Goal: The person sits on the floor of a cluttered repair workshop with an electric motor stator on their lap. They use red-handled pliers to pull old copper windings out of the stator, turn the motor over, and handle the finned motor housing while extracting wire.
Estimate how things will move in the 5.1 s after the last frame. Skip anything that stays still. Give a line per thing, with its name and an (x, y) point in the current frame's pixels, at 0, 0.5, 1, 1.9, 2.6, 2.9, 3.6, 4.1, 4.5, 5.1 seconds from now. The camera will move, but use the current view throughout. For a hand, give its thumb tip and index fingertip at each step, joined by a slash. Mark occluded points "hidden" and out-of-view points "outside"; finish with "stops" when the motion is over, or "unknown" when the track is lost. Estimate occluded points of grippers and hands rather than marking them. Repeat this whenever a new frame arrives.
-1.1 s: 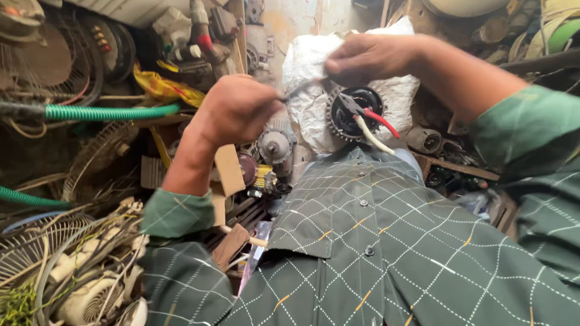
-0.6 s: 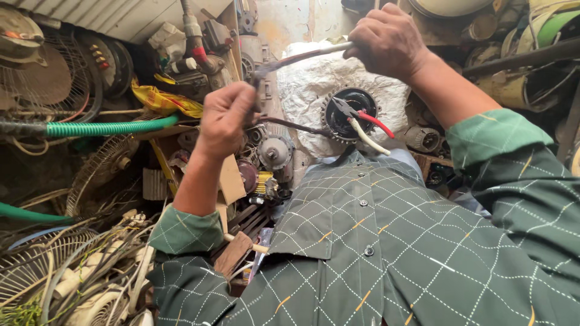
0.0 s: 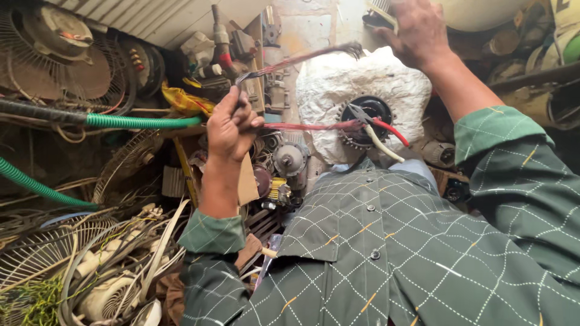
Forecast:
bundle of old copper wire: (245, 80) (272, 74) (285, 68) (300, 61) (349, 70) (351, 97) (409, 83) (383, 84) (432, 129) (431, 140)
left hand: (228, 88)/(239, 101) (256, 75)/(263, 88) (274, 78)/(276, 95) (296, 59)/(299, 65) (360, 103)/(353, 88) (356, 93)/(345, 74) (373, 101)/(363, 98) (371, 77)/(367, 68) (418, 110)/(416, 105) (428, 205)/(437, 131)
right hand: (384, 32)/(396, 16) (319, 64)/(322, 61) (332, 64)/(333, 67) (302, 71)/(297, 47) (344, 84)/(359, 46) (354, 95)/(362, 89) (495, 75)/(466, 78) (393, 96)/(403, 95) (465, 107)/(440, 90) (454, 117)/(434, 135)

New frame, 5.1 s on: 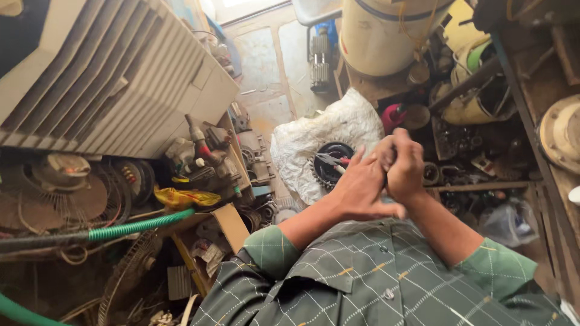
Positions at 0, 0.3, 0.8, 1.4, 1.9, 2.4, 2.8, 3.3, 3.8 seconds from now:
bundle of old copper wire: (388, 161) (452, 180) outside hidden hidden hidden hidden hidden hidden
pliers with red and white handles: (335, 163) (335, 163) (335, 163) (335, 163) (335, 163) (335, 163) (339, 169) (454, 198) outside
finned motor stator housing: (333, 165) (333, 165) (333, 165) (333, 165) (333, 165) (333, 165) (333, 165) (337, 168) (331, 177)
left hand: (409, 217)/(391, 153) (365, 194)/(358, 166) (320, 214)/(308, 193) (319, 190)/(310, 172) (306, 202)/(307, 184) (310, 196)/(304, 184) (323, 189)/(316, 176) (319, 172)/(324, 165) (315, 176)/(318, 175)
right hand: (396, 138)/(389, 157) (488, 149)/(461, 160) outside outside outside (428, 217)/(435, 210) (337, 185)/(335, 169) (444, 225)/(455, 208) (554, 265)/outside

